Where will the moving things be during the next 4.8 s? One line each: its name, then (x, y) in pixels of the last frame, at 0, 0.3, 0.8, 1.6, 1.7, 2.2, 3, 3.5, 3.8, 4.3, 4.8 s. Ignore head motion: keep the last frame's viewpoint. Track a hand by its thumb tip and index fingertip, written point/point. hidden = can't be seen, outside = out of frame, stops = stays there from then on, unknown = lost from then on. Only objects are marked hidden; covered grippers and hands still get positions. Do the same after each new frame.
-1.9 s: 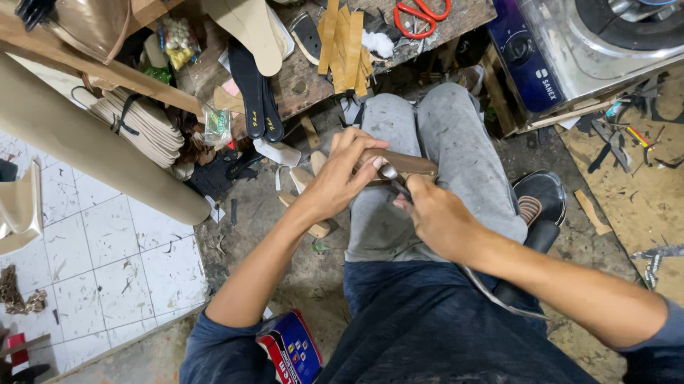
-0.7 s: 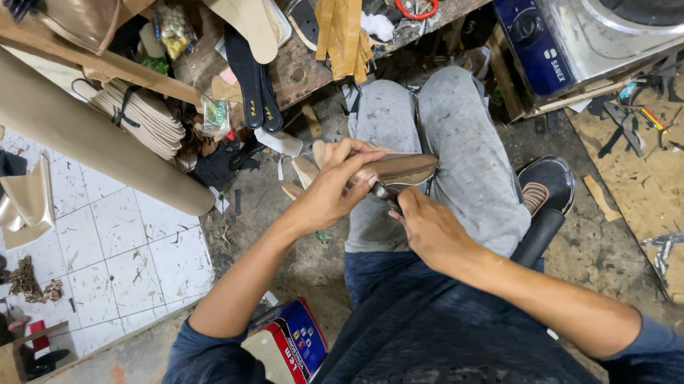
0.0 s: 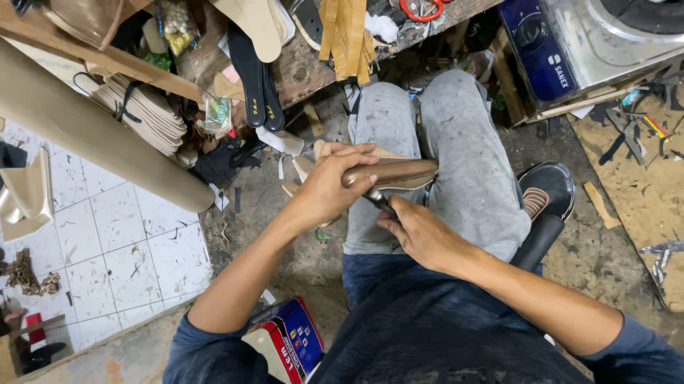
bronze shoe on a wooden last: (391, 174) (384, 163) (432, 110) (447, 103) (443, 106) (449, 102) (441, 104) (415, 121) (415, 117) (436, 120) (436, 114)
black metal pincers: (381, 202) (395, 261) (401, 256) stops
cobbler's hammer with black handle: (538, 242) (538, 242) (513, 282) (400, 134) (446, 161) (389, 129) (454, 144) (442, 105) (530, 147) (667, 220) (473, 116)
left hand: (371, 182)/(378, 158) (341, 155)/(349, 137) (397, 139)/(372, 98) (411, 134)/(381, 104) (408, 135)/(381, 104) (410, 134)/(385, 103) (408, 133)/(381, 103) (419, 124)/(370, 119) (439, 111)/(391, 70) (454, 137)/(437, 86) (454, 134)/(433, 87)
right hand: (381, 224)/(388, 212) (413, 259)/(405, 238) (556, 267)/(517, 248) (422, 161)/(425, 145) (417, 158)/(418, 145) (411, 152)/(420, 136) (433, 153)/(436, 143) (451, 119)/(463, 89) (498, 152)/(503, 141) (630, 209)/(593, 157) (490, 144)/(505, 129)

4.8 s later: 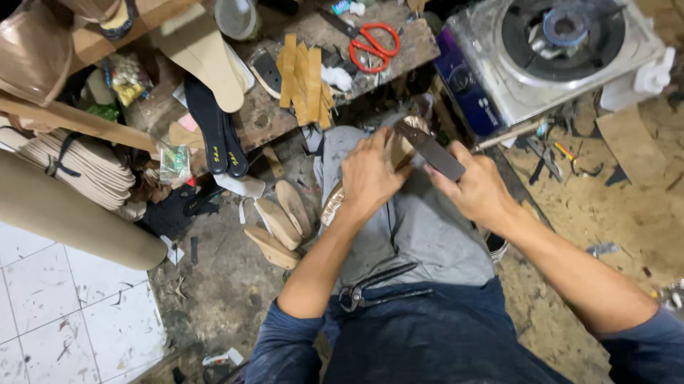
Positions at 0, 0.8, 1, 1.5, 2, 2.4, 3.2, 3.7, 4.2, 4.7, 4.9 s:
bronze shoe on a wooden last: (393, 151) (390, 154) (388, 153) (388, 152) (389, 153) (394, 152) (407, 155) (397, 172) (391, 134) (395, 163) (397, 169)
cobbler's hammer with black handle: (431, 153) (465, 137) (458, 156) (468, 147) (422, 159) (447, 174) (486, 151) (501, 155) (542, 176) (497, 214) (495, 191)
left hand: (412, 168)/(388, 127) (410, 170)/(387, 127) (408, 166)/(383, 125) (408, 168)/(386, 127) (407, 167)/(383, 127) (409, 173)/(389, 127) (417, 181)/(418, 130) (412, 168)/(407, 119) (403, 166)/(402, 113) (421, 192)/(374, 118) (417, 201)/(376, 128)
right hand: (444, 175)/(455, 161) (454, 161)/(457, 145) (449, 173)/(453, 160) (450, 166)/(454, 159) (427, 179)/(440, 165) (434, 194)/(442, 175) (471, 174)/(482, 168) (480, 168)/(484, 184) (510, 194)/(513, 184) (484, 228)/(498, 205) (483, 217)/(485, 203)

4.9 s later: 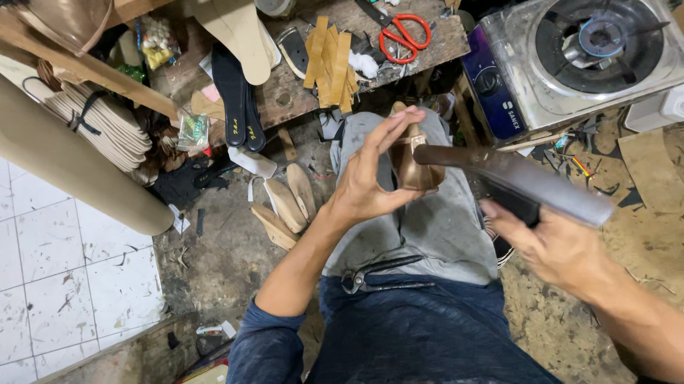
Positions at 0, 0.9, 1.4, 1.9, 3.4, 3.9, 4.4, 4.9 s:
bronze shoe on a wooden last: (415, 158) (349, 146) (350, 157) (401, 162) (431, 186) (362, 128) (352, 116) (354, 128)
black metal pincers: (383, 277) (383, 277) (383, 277) (383, 277) (383, 277) (383, 277) (381, 242) (394, 214)
cobbler's hammer with black handle: (513, 187) (574, 188) (432, 225) (493, 265) stops
left hand: (430, 193)/(400, 113) (282, 142)/(304, 135) (289, 159)/(306, 147) (373, 207)/(382, 190) (386, 140)/(407, 119) (344, 110)/(348, 98) (366, 116)/(351, 94) (368, 136)/(350, 107)
right hand: (494, 216)/(497, 203) (510, 192)/(498, 171) (442, 239)/(441, 220) (427, 232)/(438, 189) (450, 220)/(417, 221) (400, 244)/(398, 242) (386, 249)/(382, 234) (397, 198)/(385, 209)

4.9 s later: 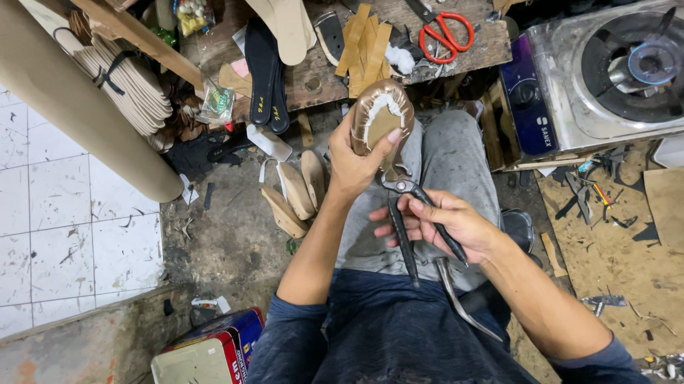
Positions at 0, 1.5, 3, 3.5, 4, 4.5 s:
bronze shoe on a wooden last: (383, 123) (399, 144) (392, 177) outside outside outside
black metal pincers: (417, 217) (430, 34) stops
left hand: (396, 133)/(382, 101) (414, 151)/(397, 120) (360, 122)/(385, 113) (398, 159)/(385, 130) stops
right hand: (416, 200)/(402, 210) (427, 119)/(423, 102) (402, 230)/(419, 185) (465, 23)/outside outside outside

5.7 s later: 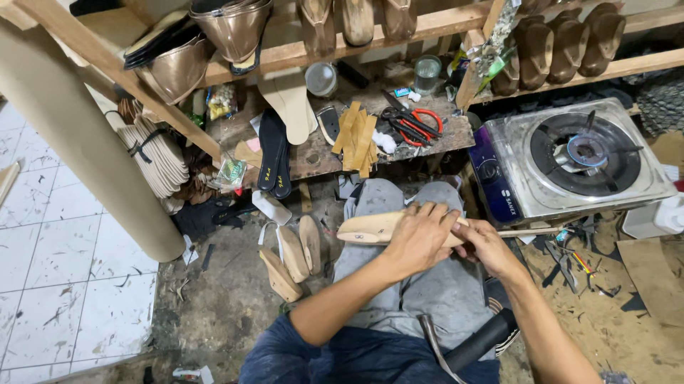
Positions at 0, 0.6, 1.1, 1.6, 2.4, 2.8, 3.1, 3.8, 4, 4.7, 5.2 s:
bare wooden shoe last with insole: (393, 228) (390, 221) (401, 218) (401, 217) (394, 217) (391, 220) (390, 221) (404, 211) stops
stack of bronze shoe uppers: (499, 304) (499, 304) (499, 304) (499, 304) (499, 304) (495, 309) (509, 306) (600, 240) (598, 243) (629, 240) (621, 252)
left hand: (449, 253)/(457, 209) (450, 237)/(448, 204) (345, 222)/(345, 212) (364, 246)/(330, 220) (353, 249)/(325, 221) (350, 251)/(319, 221) (346, 251)/(313, 223) (510, 282)/(512, 249) (506, 275)/(506, 255) (506, 284)/(496, 265) (494, 257)/(500, 234)
right hand: (456, 225)/(455, 241) (451, 210)/(448, 219) (451, 207)/(446, 218) (470, 212)/(459, 215) (511, 283)/(507, 283) (453, 331)/(459, 335) (466, 325)/(473, 329) (519, 299)/(527, 288) (536, 303)/(527, 286) (576, 319)/(560, 284) (511, 305)/(517, 283)

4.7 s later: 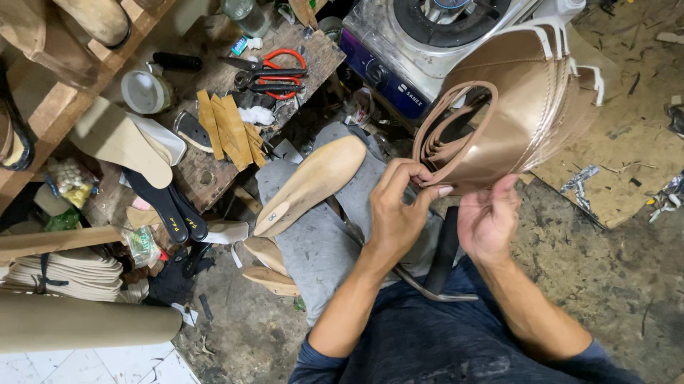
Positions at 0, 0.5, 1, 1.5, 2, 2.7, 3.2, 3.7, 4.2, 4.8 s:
stack of bronze shoe uppers: (507, 112) (505, 128) (467, 145) (453, 163) (483, 121) (485, 140) (530, 146) (584, 148) (490, 188) (499, 197)
single bronze shoe upper with black lining: hidden hidden hidden hidden hidden hidden (359, 160) (189, 182) (245, 152) (360, 101)
left hand: (445, 186)/(426, 176) (420, 170)/(412, 145) (421, 196)/(401, 170) (406, 214)/(394, 188) (433, 208)/(416, 185) (428, 210)/(428, 204) (314, 212)/(315, 197) (180, 225)/(186, 205) (229, 201)/(233, 172) (334, 168)/(322, 149)
right hand: (520, 179)/(492, 152) (461, 200)/(458, 172) (474, 196)/(464, 153) (460, 194)/(459, 161) (468, 203)/(465, 171) (513, 170)/(503, 147) (608, 130)/(582, 127) (617, 129)/(597, 141) (489, 150)/(491, 156) (383, 147)/(374, 116)

